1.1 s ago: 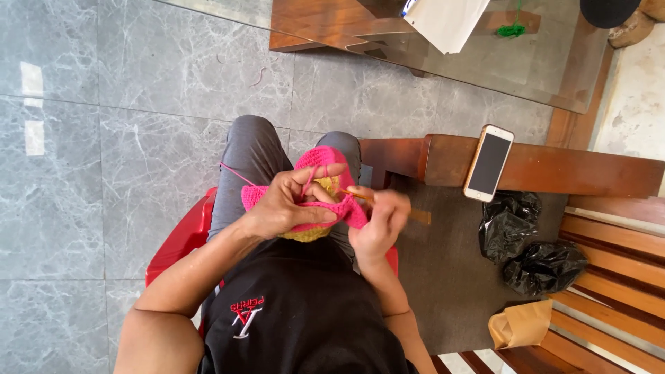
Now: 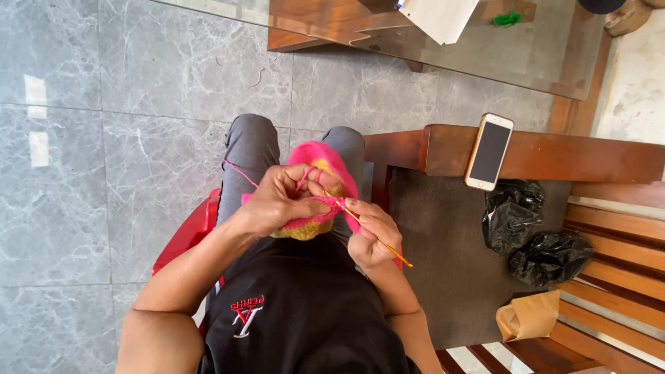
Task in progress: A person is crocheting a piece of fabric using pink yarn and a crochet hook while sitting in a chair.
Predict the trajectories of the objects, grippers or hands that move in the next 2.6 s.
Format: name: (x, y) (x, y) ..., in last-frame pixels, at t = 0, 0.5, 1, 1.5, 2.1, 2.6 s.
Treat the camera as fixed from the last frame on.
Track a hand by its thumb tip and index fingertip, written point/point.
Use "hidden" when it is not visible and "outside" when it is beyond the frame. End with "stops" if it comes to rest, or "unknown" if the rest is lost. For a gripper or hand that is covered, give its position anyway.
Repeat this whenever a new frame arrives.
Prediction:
pink and yellow crochet piece: (315, 192) (305, 209) (315, 203) (312, 198) (311, 190) (308, 198)
gold crochet hook: (370, 231) (356, 220) (360, 226) (383, 217) (350, 209) (383, 229)
left hand: (333, 210)/(338, 181) (333, 227)/(324, 160) (338, 224)/(317, 146) (323, 207)/(321, 149) (346, 209)/(332, 142) (326, 211)/(341, 159)
right hand: (366, 234)/(361, 222) (359, 219)/(351, 212) (351, 230)/(348, 218) (393, 219)/(377, 210) (337, 208)/(341, 204) (383, 226)/(375, 219)

